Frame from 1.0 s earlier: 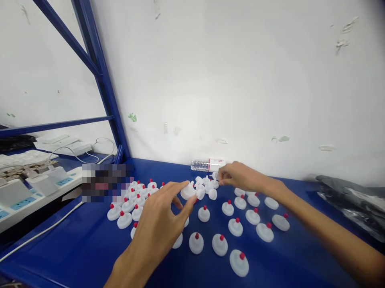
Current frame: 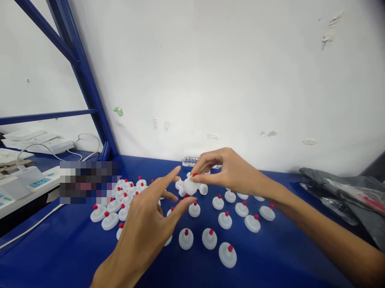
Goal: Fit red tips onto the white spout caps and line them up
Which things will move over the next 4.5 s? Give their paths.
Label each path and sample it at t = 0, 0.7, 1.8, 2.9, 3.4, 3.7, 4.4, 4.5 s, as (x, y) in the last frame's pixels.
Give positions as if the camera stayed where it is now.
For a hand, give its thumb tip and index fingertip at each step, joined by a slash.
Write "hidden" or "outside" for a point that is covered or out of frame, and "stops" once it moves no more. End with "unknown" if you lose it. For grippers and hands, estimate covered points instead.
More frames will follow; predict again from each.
white spout cap: (191, 186) (217, 183) hidden hidden hidden hidden hidden hidden
white spout cap: hidden hidden (167, 185) (171, 187) (177, 191) (178, 191) (181, 196) (183, 197)
small red tip: hidden hidden hidden hidden (186, 181) (185, 183) (183, 189) (185, 190)
left hand: (191, 196)/(183, 172) (176, 186)/(176, 173) (176, 186)/(173, 177) (178, 188)/(175, 182) (184, 194)/(180, 181) (185, 196)/(179, 181) (190, 201)/(185, 176) (193, 202)/(186, 173)
right hand: (192, 183)/(189, 181) (215, 181)/(214, 176) (191, 183)/(185, 183) (195, 197)/(190, 200) (187, 182)/(186, 183) (185, 186)/(185, 188) (187, 192)/(182, 195) (189, 190)/(183, 196)

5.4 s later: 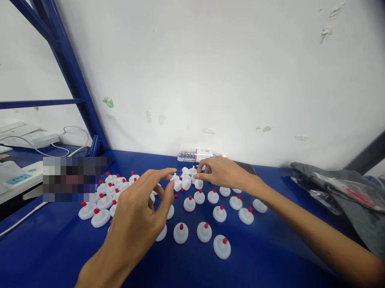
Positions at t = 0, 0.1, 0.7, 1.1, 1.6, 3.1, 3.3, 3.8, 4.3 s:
white spout cap: (199, 183) (199, 184) (175, 186) (172, 186) (172, 190) (206, 190) stops
small red tip: hidden hidden hidden hidden hidden (200, 173) (204, 174) (206, 178) (208, 184)
left hand: (174, 183)/(177, 173) (174, 184)/(177, 174) (185, 190)/(181, 171) (180, 188)/(178, 175) (182, 192)/(177, 181) (174, 188)/(176, 192) (174, 188)/(176, 193) stops
right hand: (194, 178)/(200, 178) (194, 183)/(201, 180) (179, 188)/(177, 181) (203, 181)/(199, 182) (198, 178)/(196, 179) (201, 173)/(206, 175) (204, 174)/(205, 177) (205, 180)/(206, 182) (212, 185)/(209, 186)

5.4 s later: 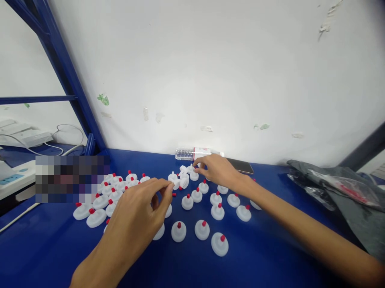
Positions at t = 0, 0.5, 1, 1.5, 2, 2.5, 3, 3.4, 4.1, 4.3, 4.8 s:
white spout cap: (194, 175) (170, 189) (168, 187) (166, 187) (178, 200) (191, 210) (243, 164) (265, 186) (263, 189) stops
small red tip: hidden hidden hidden hidden (202, 186) (199, 203) (248, 157) hidden hidden hidden hidden
white spout cap: (200, 164) (200, 164) (200, 164) (200, 164) (200, 164) (200, 164) (200, 164) (200, 164) (200, 164) (201, 163) (178, 177)
left hand: (172, 188)/(173, 195) (180, 191)/(176, 172) (175, 188)/(172, 178) (174, 189)/(172, 181) (185, 204)/(186, 185) (194, 214)/(200, 195) (197, 205)/(192, 169) (178, 192)/(179, 181) (167, 186)/(172, 179) (167, 186)/(171, 180) (170, 186)/(163, 162)
right hand: (196, 169)/(195, 168) (177, 178)/(176, 182) (199, 167)/(194, 164) (200, 160)/(198, 163) (207, 186)/(202, 187) (204, 207)/(197, 204) (244, 163)/(240, 158) (264, 181)/(264, 182) (219, 161)/(219, 160) (201, 165)/(201, 159) (181, 178)/(179, 175)

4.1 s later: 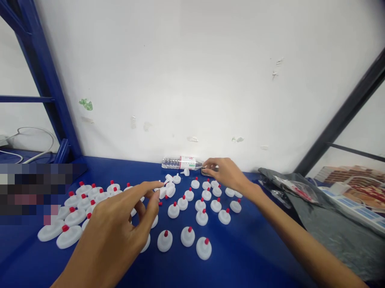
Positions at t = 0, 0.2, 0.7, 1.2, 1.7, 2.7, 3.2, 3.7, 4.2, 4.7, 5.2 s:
white spout cap: (186, 171) (187, 172) (167, 186) (149, 188) (150, 189) (157, 201) (159, 201) (164, 206) (170, 214) (179, 217) (188, 213)
small red tip: hidden hidden hidden hidden hidden (166, 188) (163, 187) (165, 192) (170, 206) (179, 205) (183, 207)
left hand: (159, 193)/(163, 188) (158, 194)/(162, 188) (160, 194)/(153, 172) (155, 192)/(152, 183) (156, 193)/(150, 179) (162, 204)/(160, 193) (165, 204)/(161, 196) (168, 210)/(163, 203) (171, 219)/(165, 216) (180, 223)/(176, 195) (167, 202)/(165, 191)
right hand: (204, 170)/(204, 169) (187, 174)/(187, 167) (170, 186)/(168, 183) (166, 175)/(158, 188) (171, 194)/(169, 195) (165, 193)/(161, 191) (162, 196)/(158, 190) (162, 202)/(161, 198) (167, 216)/(168, 213) (179, 209)/(182, 214) (187, 208)/(190, 212)

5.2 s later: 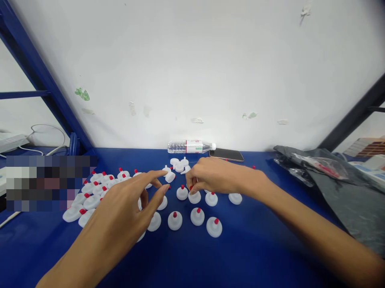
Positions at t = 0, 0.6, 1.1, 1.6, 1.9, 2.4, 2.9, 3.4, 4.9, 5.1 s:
white spout cap: (179, 167) (179, 167) (168, 174) (153, 172) (153, 172) (156, 180) (160, 174) (203, 166) hidden hidden
small red tip: hidden (167, 188) (167, 188) (167, 188) (165, 179) (160, 157) (162, 163) (204, 159) hidden hidden
left hand: (170, 186)/(169, 175) (165, 184)/(166, 182) (169, 184)/(163, 162) (157, 177)/(151, 165) (156, 178)/(152, 165) (163, 184)/(159, 175) (169, 178)/(165, 166) (160, 174)/(161, 164) (148, 174)/(154, 170) (150, 174)/(156, 172)
right hand: (193, 190)/(197, 194) (184, 166)/(184, 165) (174, 174)/(171, 173) (167, 179)/(167, 185) (174, 185)/(173, 191) (165, 161)/(158, 162) (161, 170)/(158, 163) (206, 163)/(204, 162) (186, 160)/(183, 161) (188, 166)/(185, 164)

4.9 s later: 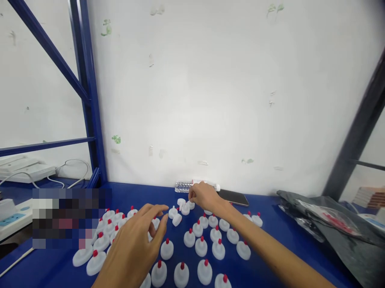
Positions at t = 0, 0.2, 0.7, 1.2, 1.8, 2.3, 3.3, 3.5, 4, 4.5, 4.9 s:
white spout cap: (191, 205) (194, 207) (177, 221) (171, 222) (169, 220) (170, 212) (199, 203) hidden hidden hidden hidden
small red tip: hidden hidden hidden hidden (176, 207) (178, 199) hidden hidden hidden hidden hidden
white spout cap: (185, 210) (185, 210) (185, 210) (185, 210) (185, 210) (185, 210) (185, 210) (186, 210) (172, 214) stops
left hand: (167, 213)/(169, 210) (168, 214)/(171, 212) (178, 221)/(175, 209) (177, 221)/(172, 217) (175, 218)/(166, 203) (177, 212)/(166, 195) (173, 209)/(167, 194) (173, 209)/(168, 196) (179, 218)/(173, 208) (177, 217)/(170, 205) (178, 216)/(170, 205)
right hand: (194, 201)/(191, 202) (195, 207)/(193, 205) (180, 219)/(178, 216) (200, 219)/(198, 219) (179, 207)/(174, 206) (179, 210)/(174, 202) (190, 199)/(191, 198) (189, 205)/(189, 206) (181, 201)/(177, 205) (190, 208)/(187, 208) (189, 206)/(184, 206)

